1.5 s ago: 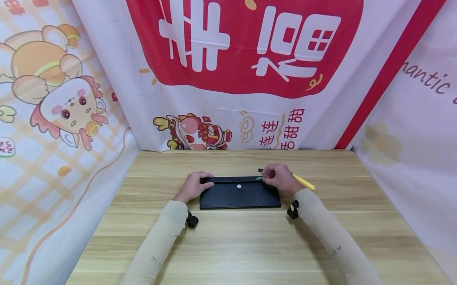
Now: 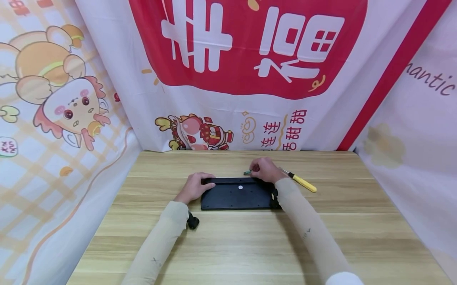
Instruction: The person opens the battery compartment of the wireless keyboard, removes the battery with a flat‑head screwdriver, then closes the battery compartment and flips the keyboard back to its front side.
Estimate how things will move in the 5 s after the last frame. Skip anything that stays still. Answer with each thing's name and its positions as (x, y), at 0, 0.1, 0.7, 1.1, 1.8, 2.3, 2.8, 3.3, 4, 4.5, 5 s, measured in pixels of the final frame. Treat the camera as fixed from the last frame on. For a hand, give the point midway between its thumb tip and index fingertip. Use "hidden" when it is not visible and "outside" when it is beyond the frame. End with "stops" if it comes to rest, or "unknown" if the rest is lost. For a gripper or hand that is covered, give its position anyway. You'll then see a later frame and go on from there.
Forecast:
right hand: (247, 173) (247, 173) (246, 173) (256, 166) (263, 169) (264, 172) (264, 174) (264, 172) (262, 175) stops

